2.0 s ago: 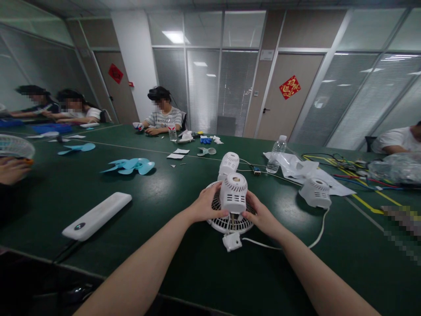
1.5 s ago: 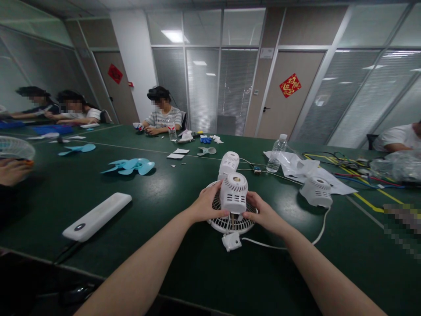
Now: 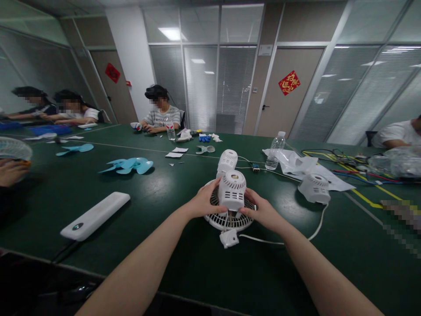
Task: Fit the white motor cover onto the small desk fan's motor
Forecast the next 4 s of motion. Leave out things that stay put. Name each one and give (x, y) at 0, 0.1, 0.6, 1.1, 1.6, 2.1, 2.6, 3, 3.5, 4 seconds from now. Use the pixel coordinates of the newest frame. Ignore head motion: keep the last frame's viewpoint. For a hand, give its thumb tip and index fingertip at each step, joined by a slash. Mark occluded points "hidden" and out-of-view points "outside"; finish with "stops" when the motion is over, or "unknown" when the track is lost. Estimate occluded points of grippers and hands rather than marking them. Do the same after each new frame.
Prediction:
right hand: (241, 207)/(241, 185) (244, 203)/(242, 186) (243, 207)/(241, 186) (241, 211)/(242, 185) (240, 211)/(242, 186) (240, 211)/(243, 185) (238, 209)/(241, 189) (238, 211)/(242, 191) (238, 211)/(242, 187) (237, 203)/(248, 178)

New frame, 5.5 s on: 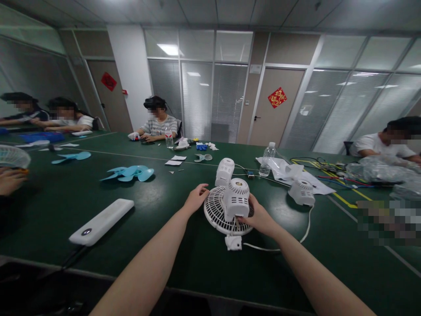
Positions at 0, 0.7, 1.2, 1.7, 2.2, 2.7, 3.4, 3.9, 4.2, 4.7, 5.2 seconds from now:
left hand: (209, 190)/(208, 185) (225, 208)/(221, 182) (229, 214)/(222, 182) (230, 211)/(223, 183) (229, 211)/(223, 182) (229, 212)/(224, 184) (228, 212)/(223, 183) (228, 212)/(223, 183) (228, 213)/(226, 185) (227, 215)/(224, 184) (205, 185)/(204, 180)

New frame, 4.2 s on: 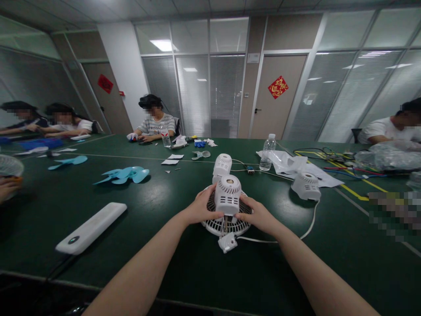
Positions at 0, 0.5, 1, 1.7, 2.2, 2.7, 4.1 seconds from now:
white vented motor cover: (228, 195) (226, 195) (229, 196) (294, 220) (328, 223) (370, 226) hidden
desk fan with white grille and motor: (226, 217) (224, 217) (220, 214) (276, 236) (311, 239) (346, 241) (346, 241)
left hand: (222, 215)/(219, 183) (220, 217)/(217, 182) (198, 184)/(197, 179) (199, 192)/(201, 187) stops
right hand: (236, 215)/(236, 193) (230, 218)/(240, 187) (230, 219)/(241, 186) (298, 246)/(297, 216) unknown

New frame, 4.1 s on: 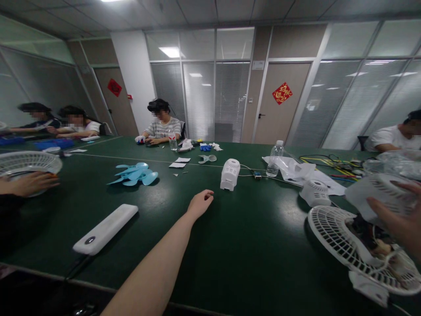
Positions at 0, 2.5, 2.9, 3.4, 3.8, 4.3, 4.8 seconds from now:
white vented motor cover: (231, 170) (231, 170) (231, 170) (231, 170) (230, 169) (250, 165) (249, 187)
desk fan with white grille and motor: (362, 249) (281, 235) (237, 214) (234, 212) (233, 210) (234, 212) (236, 217)
left hand: (212, 197)/(213, 193) (221, 200)/(221, 194) (231, 214)/(229, 189) (231, 212)/(228, 194) (230, 209)/(228, 196) (229, 206)/(228, 195) (229, 206)/(231, 198)

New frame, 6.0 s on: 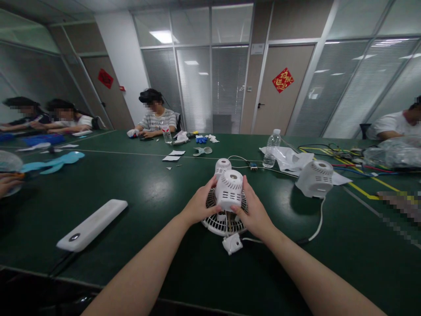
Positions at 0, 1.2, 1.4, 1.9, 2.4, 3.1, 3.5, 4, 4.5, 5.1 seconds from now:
left hand: (223, 209)/(215, 176) (223, 216)/(217, 175) (224, 217)/(218, 176) (223, 215)/(218, 177) (223, 213)/(217, 176) (221, 210)/(217, 177) (222, 212)/(220, 179) stops
right hand: (233, 205)/(246, 176) (233, 207)/(243, 178) (234, 208)/(244, 178) (236, 209)/(242, 178) (239, 210)/(242, 177) (239, 214)/(243, 179) (238, 213)/(242, 179) (238, 214)/(241, 180) (238, 212)/(242, 179) (239, 211)/(242, 178)

